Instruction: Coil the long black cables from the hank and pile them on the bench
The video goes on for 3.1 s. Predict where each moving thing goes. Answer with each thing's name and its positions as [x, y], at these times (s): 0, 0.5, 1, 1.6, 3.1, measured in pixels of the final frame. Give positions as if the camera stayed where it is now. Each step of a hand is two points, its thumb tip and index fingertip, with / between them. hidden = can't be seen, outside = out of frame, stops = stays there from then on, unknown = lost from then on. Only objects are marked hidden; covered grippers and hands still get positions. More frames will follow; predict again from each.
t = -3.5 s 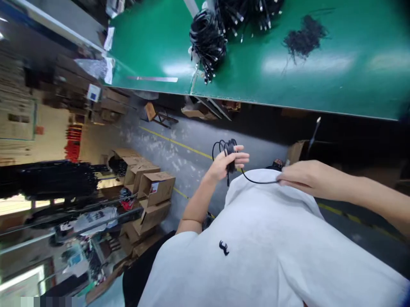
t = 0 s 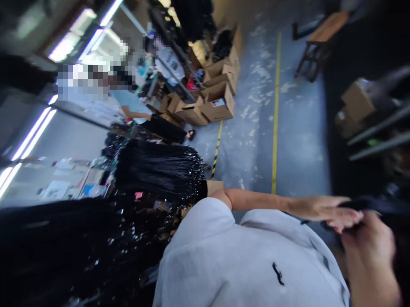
long black USB cable: [356, 211] [369, 223] outside outside outside
left hand: [362, 216]/[353, 216] [385, 210]/[355, 216] outside outside outside

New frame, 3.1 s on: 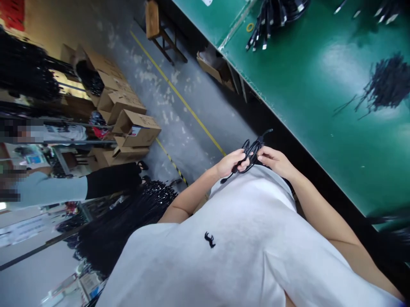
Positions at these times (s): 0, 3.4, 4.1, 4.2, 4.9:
long black USB cable: [250, 154] hidden [284, 135] [294, 135] [352, 75]

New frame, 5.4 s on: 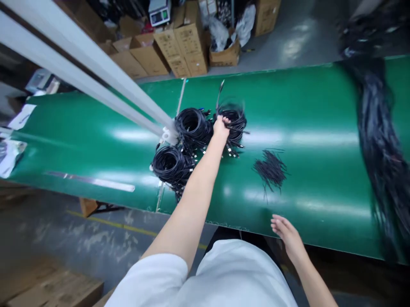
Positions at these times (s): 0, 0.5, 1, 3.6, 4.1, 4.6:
long black USB cable: hidden hidden hidden [248, 306] outside [238, 297]
left hand: [220, 115]/[226, 113] [226, 124]/[224, 112] [229, 127]/[227, 119] outside outside outside
right hand: [274, 218]/[273, 216] [259, 227]/[257, 225] [337, 260]/[329, 255] unknown

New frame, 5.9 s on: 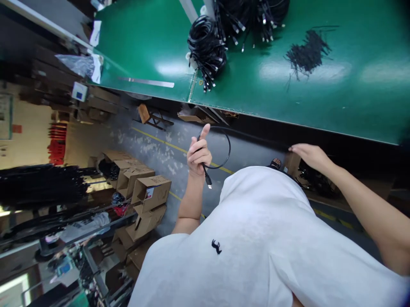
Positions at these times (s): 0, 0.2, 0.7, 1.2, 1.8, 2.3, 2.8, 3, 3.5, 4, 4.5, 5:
long black USB cable: [222, 149] [226, 154] [243, 162] [242, 156] [237, 156] [255, 159] [226, 152] [248, 158] [222, 151] [246, 165] [231, 154] [258, 176]
left hand: [195, 135]/[208, 128] [218, 139]/[226, 133] [236, 153]/[247, 160] [252, 156]/[256, 156] [224, 140]/[235, 137] [266, 166]/[268, 169] [226, 138]/[233, 132] [265, 163]/[269, 164] [217, 138]/[221, 128] [236, 155]/[239, 167] [249, 154]/[253, 155] [268, 188]/[264, 189]
right hand: [292, 147]/[287, 150] [280, 172]/[274, 170] [282, 142]/[278, 147] [266, 173]/[269, 175] [323, 155]/[318, 155] [268, 169]/[268, 171] [298, 178]/[299, 180] [270, 175]/[273, 177] [300, 179]/[305, 183] [316, 141]/[315, 148] [279, 181]/[284, 182] [263, 172]/[261, 173]

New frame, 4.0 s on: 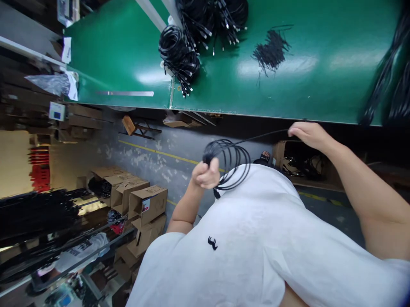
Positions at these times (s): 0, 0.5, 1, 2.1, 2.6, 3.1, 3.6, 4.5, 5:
long black USB cable: [228, 163] [213, 154] [239, 171] [238, 170] [241, 143] [227, 137] [236, 117] [244, 133] [234, 129]
black twist tie: hidden hidden hidden hidden hidden [282, 61] [298, 78] [257, 136] hidden
left hand: [215, 154]/[219, 166] [228, 152]/[233, 152] [245, 181]/[245, 183] [226, 160]/[229, 166] [236, 139]/[237, 153] [225, 134]/[229, 147] [236, 112]/[243, 124] [238, 128]/[243, 131] [245, 134]/[243, 142]
right hand: [287, 131]/[288, 138] [261, 173]/[266, 174] [244, 167]/[244, 168] [245, 163]/[244, 159] [274, 102]/[276, 105] [279, 61]/[281, 66] [300, 75]/[302, 79] [258, 137]/[260, 138] [247, 133]/[247, 139]

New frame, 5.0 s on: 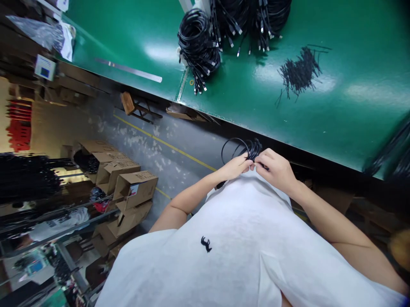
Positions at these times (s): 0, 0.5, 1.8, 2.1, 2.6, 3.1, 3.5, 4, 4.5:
long black USB cable: [243, 152] [243, 159] [249, 147] [263, 128] [279, 136] [271, 134] [276, 141] [289, 138] [280, 111]
left hand: [254, 161]/[250, 168] [259, 162]/[254, 166] [259, 142]/[256, 137] [259, 141]/[261, 123] [273, 154]/[281, 143] [267, 142]/[268, 137] [264, 132]/[267, 140] [279, 121]/[281, 128] [256, 106]/[263, 113]
right hand: [256, 162]/[255, 166] [261, 165]/[256, 165] [261, 140]/[259, 143] [264, 136]/[264, 136] [272, 130]/[270, 131] [265, 135]/[263, 136] [265, 134]/[264, 145] [296, 123]/[294, 125] [297, 103]/[291, 109]

